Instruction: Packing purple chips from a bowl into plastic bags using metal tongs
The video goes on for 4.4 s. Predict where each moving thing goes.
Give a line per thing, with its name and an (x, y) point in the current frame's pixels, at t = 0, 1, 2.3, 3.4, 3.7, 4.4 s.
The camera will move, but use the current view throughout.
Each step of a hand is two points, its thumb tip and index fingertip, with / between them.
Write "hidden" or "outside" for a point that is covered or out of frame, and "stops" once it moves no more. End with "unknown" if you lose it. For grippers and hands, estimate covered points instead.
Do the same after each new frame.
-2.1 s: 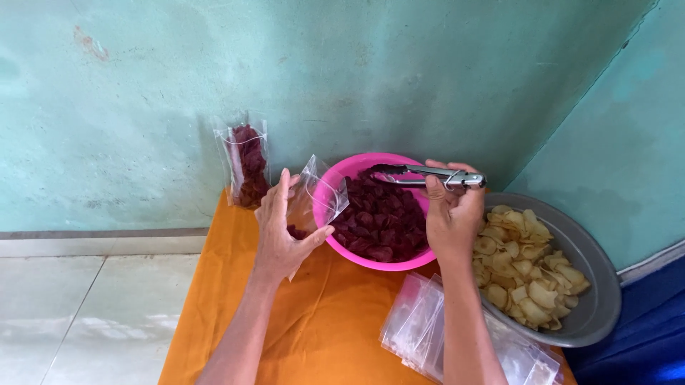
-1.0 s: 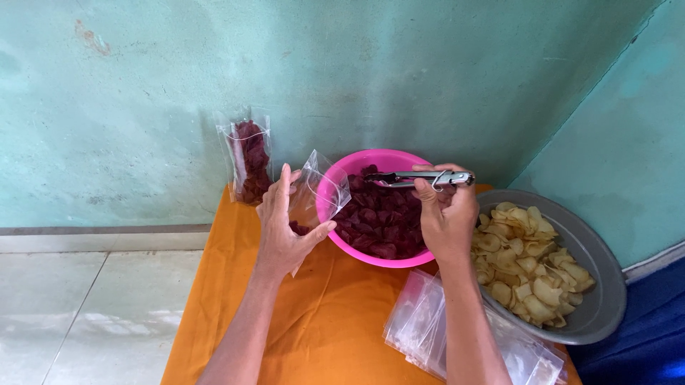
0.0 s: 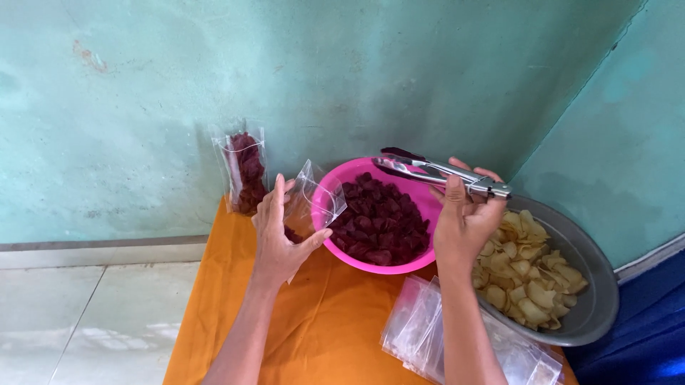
metal tongs: (441, 174) (398, 194) (424, 180) (414, 184) (398, 194) (412, 183)
clear plastic bag partly filled with purple chips: (309, 209) (310, 210) (301, 210) (288, 195) (296, 197) (308, 204)
left hand: (331, 234)/(281, 175) (332, 234)/(281, 176) (325, 229)/(259, 175) (306, 223)/(267, 181) (310, 224)/(274, 181) (320, 236)/(286, 182)
right hand: (456, 177)/(476, 174) (394, 194)/(416, 186) (462, 176)/(471, 175) (428, 179)/(446, 170) (396, 193)/(410, 179) (447, 179)/(456, 173)

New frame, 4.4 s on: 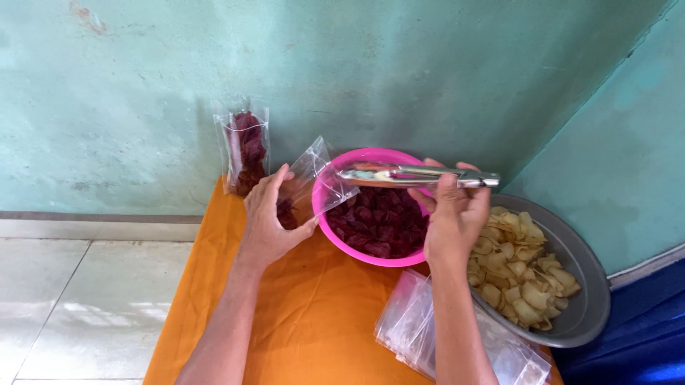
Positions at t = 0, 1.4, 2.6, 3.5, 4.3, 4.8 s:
metal tongs: (417, 176) (414, 188) (435, 161) (419, 184) (414, 177) (429, 155)
clear plastic bag partly filled with purple chips: (308, 190) (301, 182) (287, 179) (285, 191) (277, 191) (285, 191)
left hand: (318, 224)/(287, 166) (314, 218)/(279, 168) (315, 213)/(261, 167) (322, 211)/(242, 163) (300, 206)/(246, 163) (308, 208)/(253, 161)
right hand: (454, 175)/(463, 169) (420, 173)/(440, 179) (466, 152)/(482, 157) (445, 176)/(462, 180) (426, 176)/(453, 172) (438, 147)/(467, 141)

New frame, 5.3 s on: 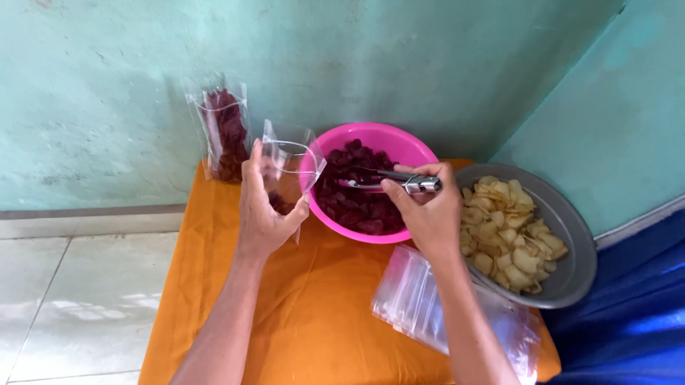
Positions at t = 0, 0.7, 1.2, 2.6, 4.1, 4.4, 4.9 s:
metal tongs: (394, 183) (410, 142) (403, 124) (408, 124) (336, 136) (342, 135) (335, 139)
left hand: (307, 197)/(258, 140) (309, 202)/(263, 143) (307, 200)/(266, 141) (306, 203)/(276, 142) (308, 199)/(265, 139) (249, 168)/(265, 184) (269, 177)/(270, 204)
right hand: (380, 181)/(412, 176) (418, 125)/(446, 121) (403, 103)/(430, 98) (411, 99)/(438, 94) (346, 109)/(368, 102) (360, 103)/(380, 99) (359, 104)/(377, 102)

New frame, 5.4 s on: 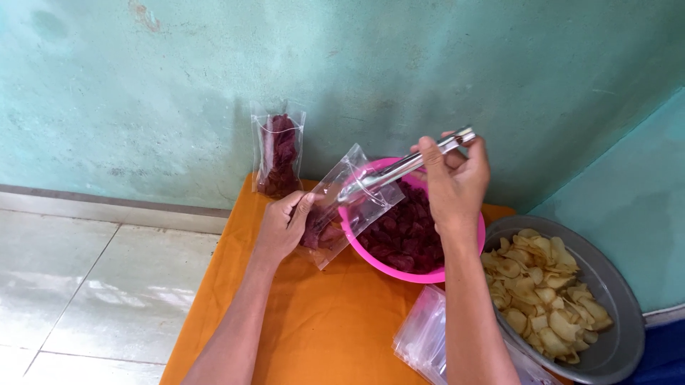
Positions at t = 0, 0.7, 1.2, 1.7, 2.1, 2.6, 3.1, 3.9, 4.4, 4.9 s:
metal tongs: (405, 166) (462, 160) (451, 164) (461, 164) (458, 167) (460, 167) (476, 154) (449, 163) (432, 165) (494, 153)
left hand: (312, 195)/(326, 202) (305, 199)/(320, 208) (307, 199)/(319, 218) (308, 199)/(321, 214) (307, 198)/(321, 211) (307, 199)/(321, 210) (308, 200)/(321, 209) (305, 195)/(319, 206) (307, 193)/(319, 205) (308, 195)/(320, 198)
right hand: (426, 137)/(446, 136) (470, 140)/(499, 141) (460, 148)/(481, 151) (476, 147)/(499, 150) (471, 148)/(494, 152) (475, 150)/(495, 152) (522, 126)/(535, 135) (460, 140)/(489, 136) (434, 152)/(455, 147) (540, 131)/(550, 136)

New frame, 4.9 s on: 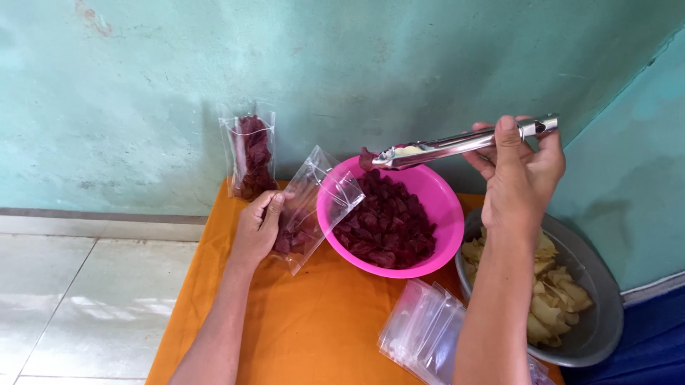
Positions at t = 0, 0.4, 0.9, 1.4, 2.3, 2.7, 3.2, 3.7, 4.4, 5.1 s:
metal tongs: (462, 142) (382, 159) (360, 168) (427, 147) (423, 159) (415, 151) (431, 153) (425, 169) (437, 164) (409, 154)
clear plastic bag partly filled with purple chips: (314, 210) (320, 208) (322, 210) (310, 210) (307, 210) (314, 212) (300, 204) (305, 206) (306, 208) (318, 212)
left hand: (281, 195)/(296, 198) (284, 196)/(299, 200) (284, 197)/(298, 205) (274, 195)/(288, 203) (274, 196)/(289, 207) (279, 196)/(292, 207) (266, 193)/(280, 202) (269, 193)/(283, 204) (271, 194)/(284, 205) (280, 194)/(290, 203)
right hand: (504, 117)/(516, 121) (408, 129)/(425, 125) (374, 138)/(394, 129) (460, 119)/(480, 116) (443, 133)/(463, 133) (439, 123)/(458, 123) (455, 122)/(476, 126) (430, 145)/(454, 142) (451, 134)/(471, 131) (439, 121)/(459, 127)

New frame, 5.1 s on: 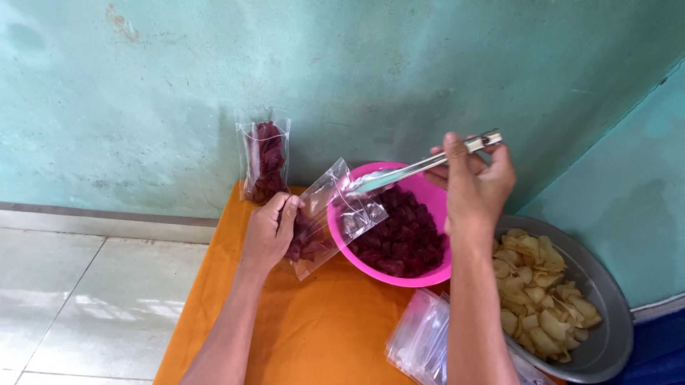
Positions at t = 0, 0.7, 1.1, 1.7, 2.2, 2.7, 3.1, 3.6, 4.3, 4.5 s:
metal tongs: (424, 165) (376, 187) (458, 163) (438, 172) (477, 153) (372, 174) (369, 181) (371, 180) (385, 167) (421, 154)
right hand: (455, 133)/(474, 139) (382, 158)/(403, 154) (479, 134)/(502, 135) (444, 153)/(466, 148) (513, 128)/(529, 137) (383, 150)/(407, 144) (375, 161)/(401, 151) (388, 156)/(412, 149) (398, 147)/(425, 136) (442, 132)/(473, 129)

